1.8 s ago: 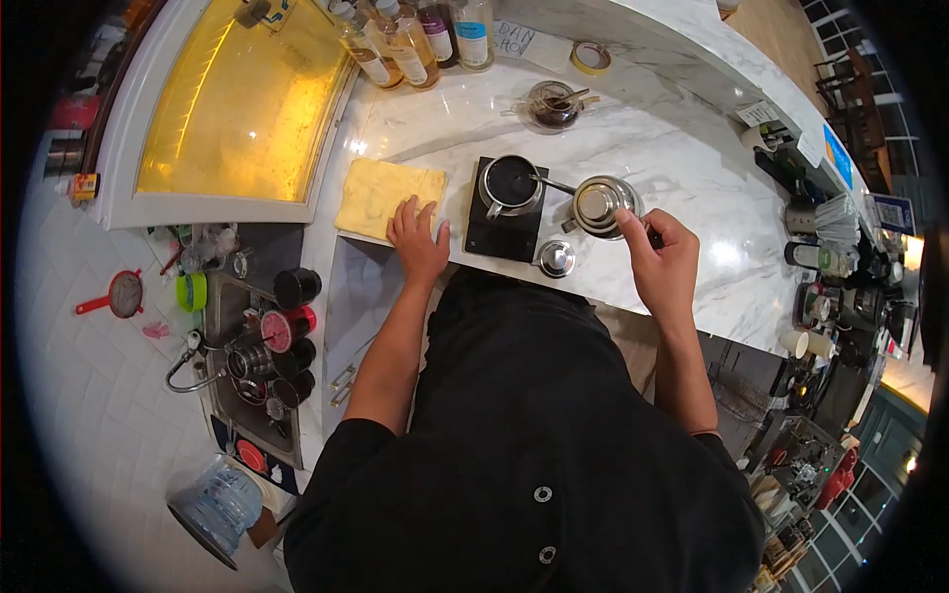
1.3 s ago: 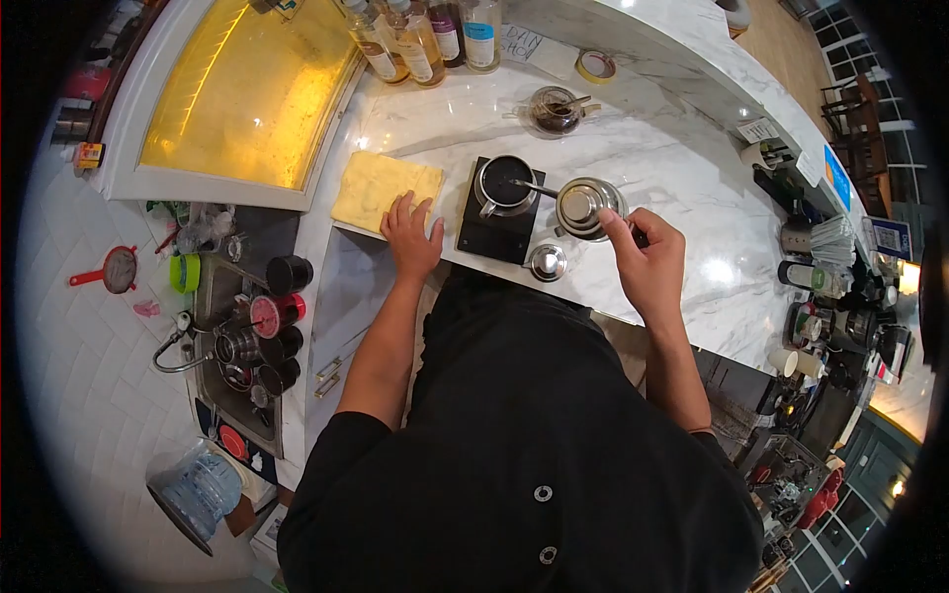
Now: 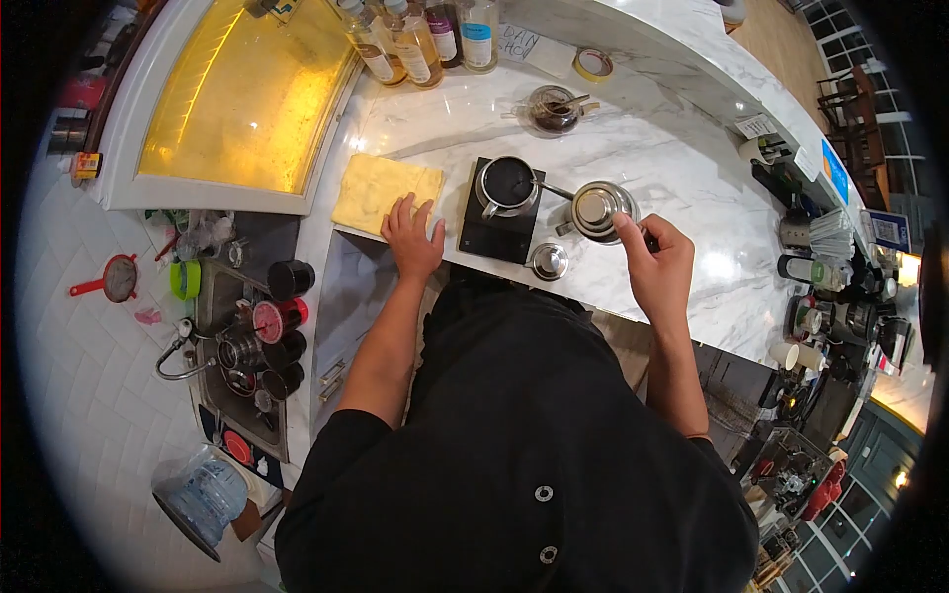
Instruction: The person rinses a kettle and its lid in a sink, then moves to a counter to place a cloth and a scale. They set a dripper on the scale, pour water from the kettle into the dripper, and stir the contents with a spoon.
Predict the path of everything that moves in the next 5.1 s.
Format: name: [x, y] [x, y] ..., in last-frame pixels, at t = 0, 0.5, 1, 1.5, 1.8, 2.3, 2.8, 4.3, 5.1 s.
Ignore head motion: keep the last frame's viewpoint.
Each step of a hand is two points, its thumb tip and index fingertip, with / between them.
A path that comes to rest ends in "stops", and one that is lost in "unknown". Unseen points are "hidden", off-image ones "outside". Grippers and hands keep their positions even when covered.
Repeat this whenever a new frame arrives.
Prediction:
steel gooseneck kettle: [602, 211] [591, 205] [598, 213] [598, 207] [602, 213] [596, 209] [596, 218] [590, 226] [578, 226]
right hand: [616, 213]/[626, 240] [606, 209]/[619, 239] [614, 214]/[625, 245] [613, 210]/[627, 244] [616, 215]/[630, 248] [610, 212]/[625, 248] [610, 219]/[624, 254] [604, 229]/[614, 262] [594, 227]/[602, 259]

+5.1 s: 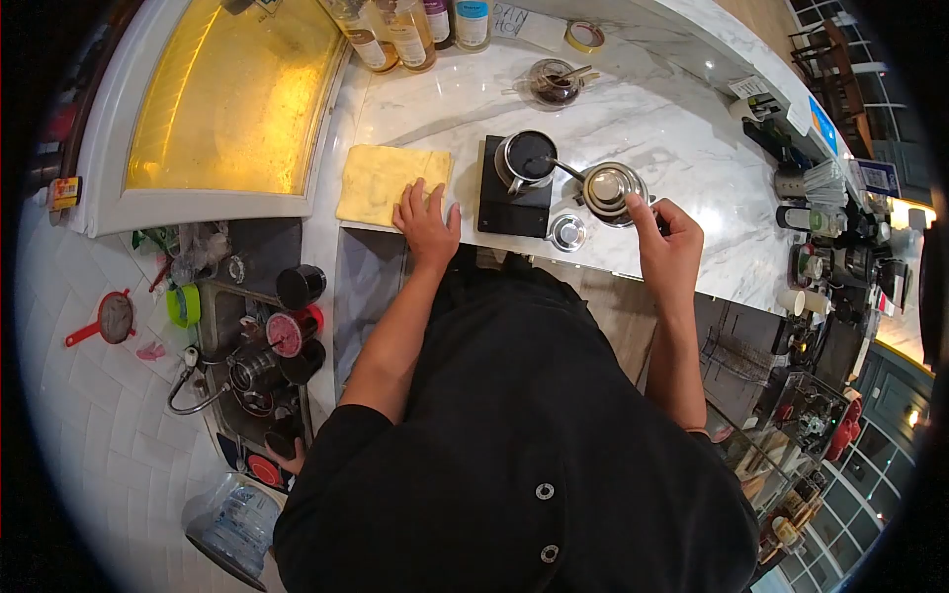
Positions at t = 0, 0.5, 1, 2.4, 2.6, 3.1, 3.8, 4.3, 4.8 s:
steel gooseneck kettle: [612, 193] [620, 193] [618, 188] [620, 188] [617, 196] [621, 188] [622, 186] [620, 195] [633, 189]
right hand: [630, 193]/[638, 223] [636, 193]/[642, 226] [635, 188]/[641, 222] [636, 188]/[642, 221] [634, 196]/[641, 227] [638, 189]/[643, 222] [641, 186]/[645, 218] [652, 192]/[650, 224] [677, 196]/[671, 226]

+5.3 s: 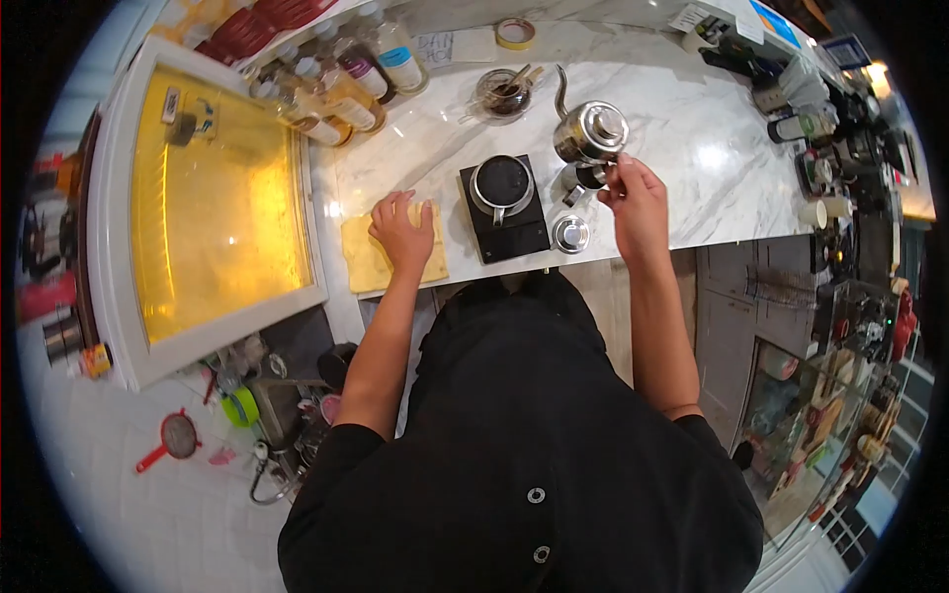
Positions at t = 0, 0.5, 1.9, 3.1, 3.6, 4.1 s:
steel gooseneck kettle: [592, 135] [565, 110] [553, 114] stops
metal spoon: hidden [616, 177] [616, 177] [609, 171] [562, 210] [518, 187]
right hand: [623, 150]/[612, 170] [568, 127]/[553, 138] [548, 135]/[552, 140] [611, 194]/[612, 180] [553, 210]/[559, 192] [517, 221]/[517, 198]

